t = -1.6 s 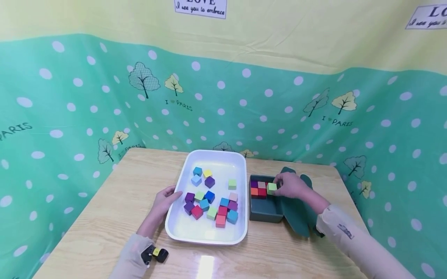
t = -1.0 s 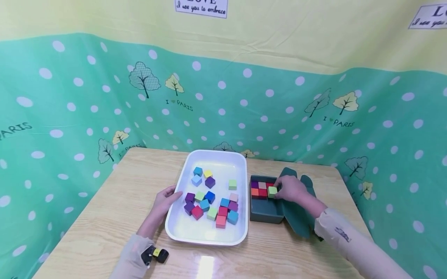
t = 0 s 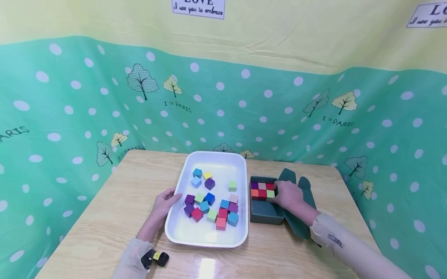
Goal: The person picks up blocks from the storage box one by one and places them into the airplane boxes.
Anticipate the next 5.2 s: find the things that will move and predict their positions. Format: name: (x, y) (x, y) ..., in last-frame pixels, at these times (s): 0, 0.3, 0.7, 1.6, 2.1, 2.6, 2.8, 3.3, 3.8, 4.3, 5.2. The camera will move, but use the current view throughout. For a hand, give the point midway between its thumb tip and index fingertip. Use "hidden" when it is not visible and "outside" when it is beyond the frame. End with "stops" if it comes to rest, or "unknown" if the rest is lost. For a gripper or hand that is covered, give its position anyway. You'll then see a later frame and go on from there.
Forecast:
teal cube block: (198, 173) (198, 173) (198, 173) (196, 172) (196, 172) (212, 165) (230, 167) (258, 181) (259, 191) (254, 199) (254, 201)
right hand: (271, 197) (258, 186) (207, 168) (196, 175) (195, 175) (211, 168) (230, 170) (258, 183) (258, 194) (255, 202) (254, 205)

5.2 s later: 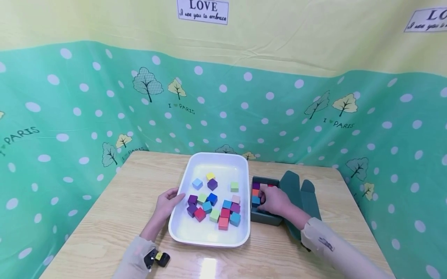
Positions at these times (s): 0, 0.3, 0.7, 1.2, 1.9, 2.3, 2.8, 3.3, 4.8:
light blue cube block: (197, 184) (197, 184) (197, 184) (197, 184) (195, 184) (197, 179) (228, 178) (267, 188) (270, 205)
right hand: (256, 205) (261, 214) (252, 200) (197, 177) (191, 184) (195, 181) (225, 181) (266, 191) (270, 210)

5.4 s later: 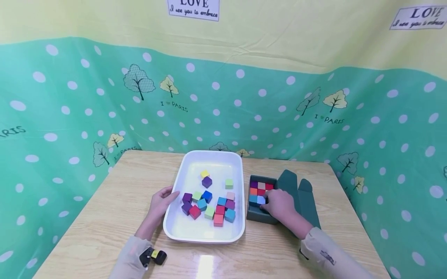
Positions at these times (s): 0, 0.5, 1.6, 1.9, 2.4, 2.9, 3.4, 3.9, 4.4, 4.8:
yellow cube block: (205, 174) (205, 174) (202, 174) (202, 175) (208, 172) (241, 173) (267, 185) (271, 193) (272, 199) (270, 201)
right hand: (260, 205) (253, 195) (200, 173) (200, 177) (206, 175) (238, 177) (266, 189) (272, 196) (271, 202) (269, 204)

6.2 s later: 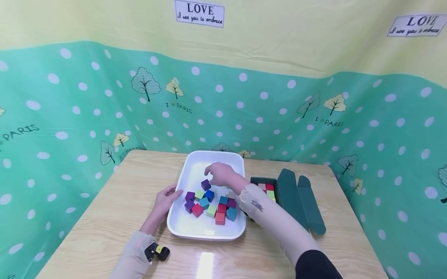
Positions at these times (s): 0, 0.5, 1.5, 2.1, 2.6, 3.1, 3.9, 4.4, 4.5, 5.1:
dark purple cube block: (206, 184) (204, 186) (233, 174) (260, 192) (260, 200) (257, 204) stops
right hand: (205, 180) (198, 185) (230, 177) (259, 194) (260, 203) (258, 208) (257, 207) (230, 180) stops

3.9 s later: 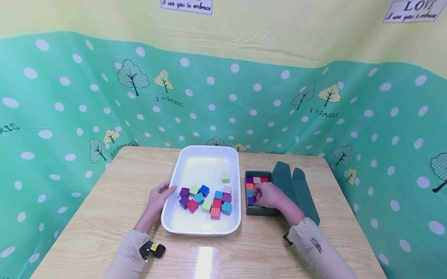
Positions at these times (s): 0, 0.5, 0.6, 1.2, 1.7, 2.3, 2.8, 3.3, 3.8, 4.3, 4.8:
light green cube block: (226, 177) (226, 177) (226, 177) (224, 178) (223, 179) (238, 175) (263, 188) (263, 198) (261, 199) stops
right hand: (252, 202) (224, 176) (221, 175) (222, 176) (221, 175) (238, 179) (263, 192) (263, 201) (263, 203) (263, 204) (264, 207)

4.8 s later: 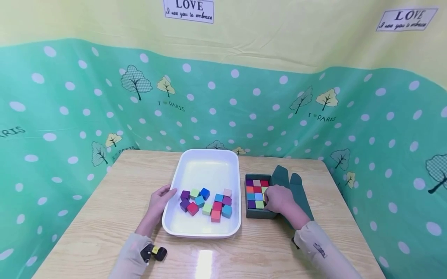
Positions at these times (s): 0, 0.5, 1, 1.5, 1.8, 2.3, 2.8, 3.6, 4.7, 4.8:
light green cube block: (194, 194) (194, 194) (194, 194) (192, 193) (193, 184) (223, 175) (257, 184) (269, 198) (268, 204) (268, 203)
right hand: (264, 209) (222, 187) (190, 195) (189, 194) (190, 186) (221, 178) (257, 186) (271, 199) (267, 204) (257, 195)

